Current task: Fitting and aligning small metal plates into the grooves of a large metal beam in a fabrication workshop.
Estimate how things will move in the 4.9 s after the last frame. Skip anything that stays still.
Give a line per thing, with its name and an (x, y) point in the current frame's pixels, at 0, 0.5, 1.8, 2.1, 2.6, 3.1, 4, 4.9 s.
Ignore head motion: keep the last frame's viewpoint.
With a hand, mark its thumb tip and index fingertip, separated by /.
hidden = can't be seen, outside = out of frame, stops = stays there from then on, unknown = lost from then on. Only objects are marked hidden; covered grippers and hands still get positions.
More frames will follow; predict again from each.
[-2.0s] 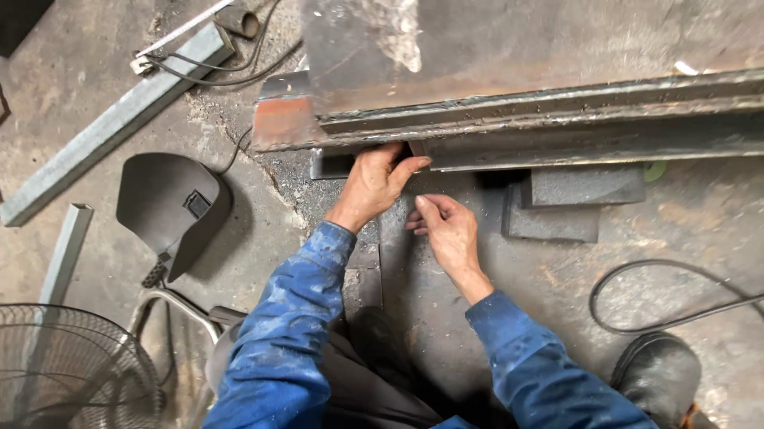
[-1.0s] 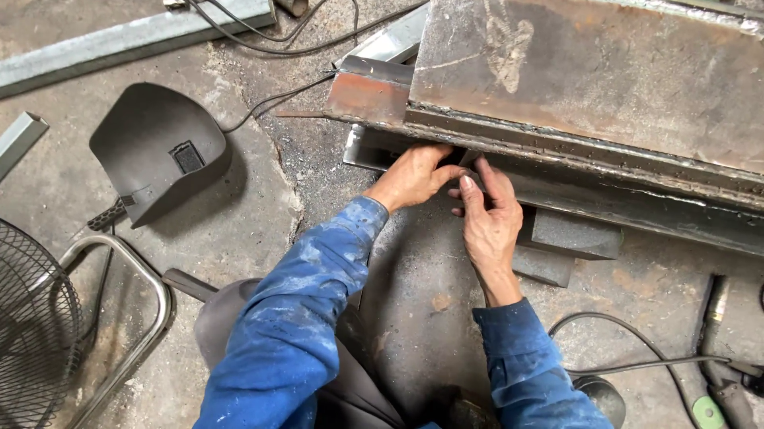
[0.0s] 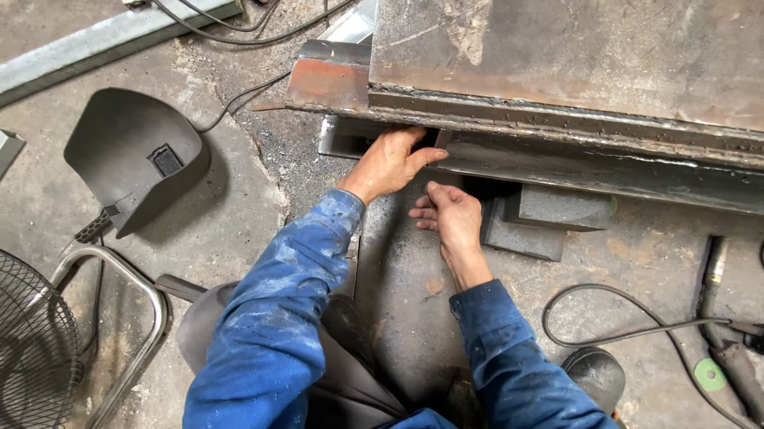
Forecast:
small dark steel plate: (430, 139) (430, 145) (447, 157) (447, 155) (450, 144) (457, 110) (440, 100) (432, 110)
left hand: (442, 153)/(430, 140) (441, 157)/(435, 137) (453, 140)/(437, 137) (452, 141)/(433, 137) (452, 130)/(433, 126) (444, 113)/(427, 105) (441, 113)/(420, 85) (430, 112)/(405, 126)
right hand: (432, 184)/(424, 190) (435, 171)/(425, 175) (460, 182)/(470, 159) (467, 181)/(476, 159) (468, 187)/(472, 166) (473, 204)/(473, 182) (484, 213)/(479, 193) (474, 211)/(470, 196)

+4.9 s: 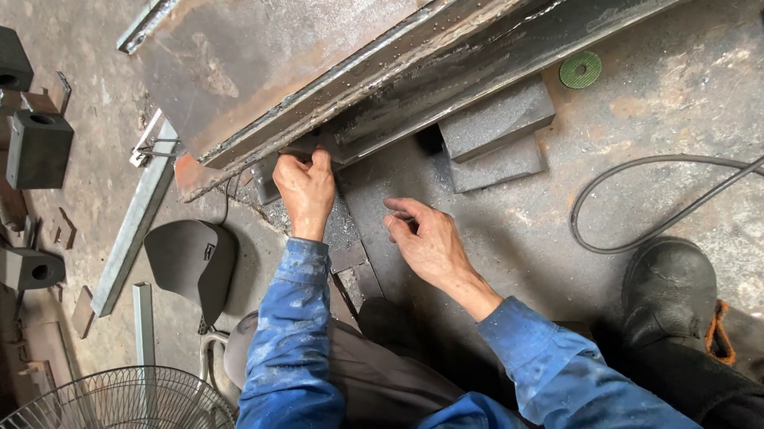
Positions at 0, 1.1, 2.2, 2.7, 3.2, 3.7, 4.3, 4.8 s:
small dark steel plate: (315, 148) (313, 159) (280, 190) (276, 191) (278, 196) (279, 193) (304, 180) (319, 165)
left hand: (317, 150)/(306, 176) (323, 149)/(321, 169) (288, 181)/(293, 206) (281, 183)/(289, 206) (279, 188)/(292, 206) (281, 187)/(293, 204) (312, 169)/(319, 191) (335, 150)/(337, 183)
right hand: (388, 220)/(388, 201) (383, 232)/(381, 214) (367, 247)/(367, 231) (368, 245)/(369, 228) (368, 254)/(368, 237) (367, 255)/(367, 238) (371, 243)/(372, 225) (364, 234)/(363, 223)

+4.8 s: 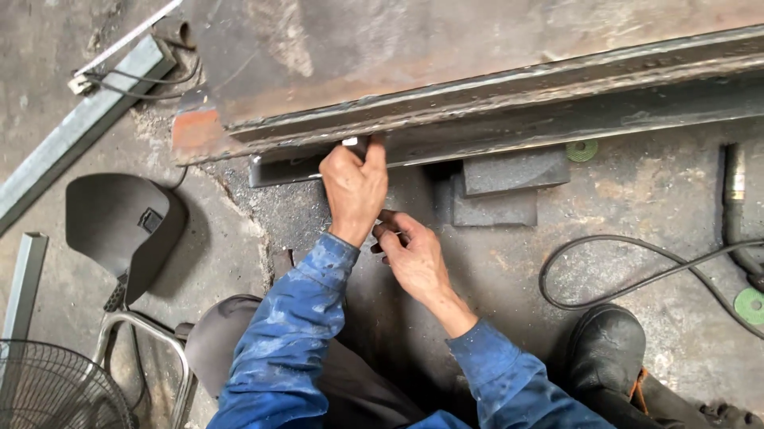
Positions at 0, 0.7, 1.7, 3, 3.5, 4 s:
small dark steel plate: (357, 147) (362, 128) (357, 132) (366, 154) (359, 162) (370, 156)
left hand: (378, 137)/(367, 170) (377, 116)/(362, 148) (370, 114)/(367, 144) (349, 237)/(342, 211) (267, 258)/(262, 229) (322, 255)/(313, 218)
right hand: (380, 228)/(376, 216) (421, 226)/(421, 208) (503, 214)/(497, 197) (414, 208)/(417, 184) (396, 189)/(411, 162) (378, 159)/(399, 149)

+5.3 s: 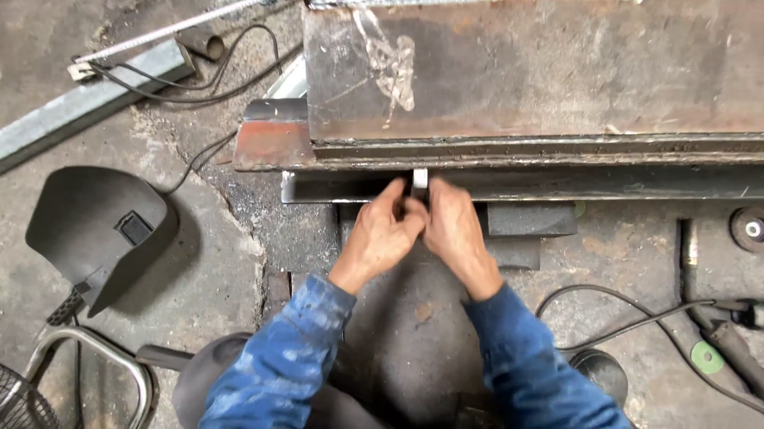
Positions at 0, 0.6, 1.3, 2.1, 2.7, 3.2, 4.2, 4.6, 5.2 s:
small dark steel plate: (418, 185) (556, 186) (663, 179) (643, 172) (633, 181) (623, 171) (539, 157) (530, 162) (518, 164)
left hand: (415, 212)/(409, 187) (488, 242)/(473, 190) (486, 252)/(475, 228) (468, 275)/(462, 248) (468, 278)/(462, 250) (463, 281)/(457, 257) (443, 310)/(443, 303) (445, 353)/(446, 313) (438, 365)/(440, 314)
right hand: (413, 200)/(429, 194) (515, 195)/(523, 208) (633, 183)/(636, 198) (621, 182)/(627, 189) (611, 185)/(614, 193) (597, 183)/(605, 206) (557, 161)/(573, 162) (543, 172)/(561, 164) (526, 162)/(540, 164)

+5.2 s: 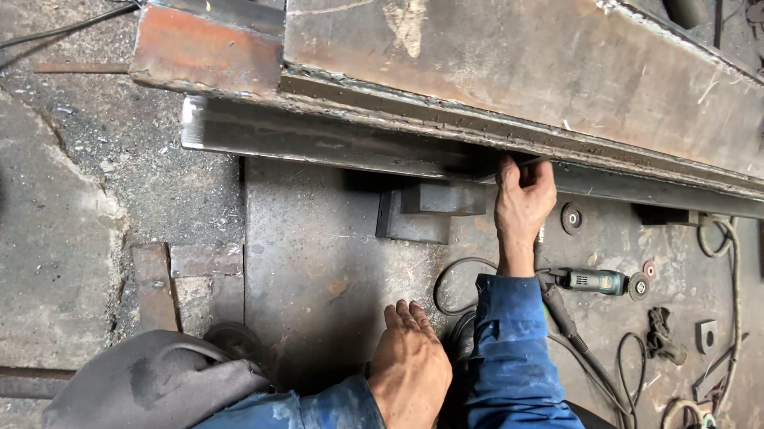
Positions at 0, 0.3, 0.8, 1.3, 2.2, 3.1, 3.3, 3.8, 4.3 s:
small dark steel plate: (523, 163) (531, 160) (529, 161) (528, 163) (535, 165) stops
left hand: (423, 370)/(416, 313) (426, 366)/(418, 315) (422, 371)/(417, 318) (417, 369)/(416, 318) (415, 355)/(411, 309) (405, 346)/(400, 320) (411, 352)/(403, 320) (423, 365)/(409, 318) (425, 361)/(415, 313)
right hand: (506, 158)/(513, 160) (522, 154)/(519, 156) (523, 153)/(522, 152) (524, 153)/(524, 154) (527, 154)/(530, 153) (532, 150)/(528, 142) (535, 146)/(528, 143) (531, 153)/(530, 143) (531, 151)/(529, 145)

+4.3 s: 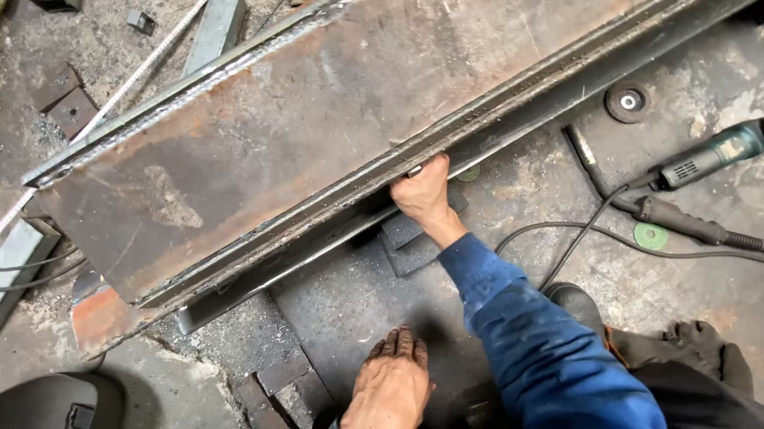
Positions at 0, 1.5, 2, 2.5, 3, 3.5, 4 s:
small dark steel plate: (415, 170) (424, 176) (431, 158) (420, 159) (414, 160) (416, 159) (420, 163)
left hand: (429, 389)/(415, 342) (419, 367)/(411, 341) (427, 390)/(412, 347) (436, 385)/(418, 353) (428, 385)/(411, 346) (427, 390)/(410, 351) (420, 386)/(404, 347)
right hand: (399, 161)/(392, 158) (399, 169)/(394, 161) (401, 145)/(409, 151) (399, 140)/(410, 141) (385, 143)/(392, 142) (389, 145)/(399, 150) (391, 151)/(400, 145)

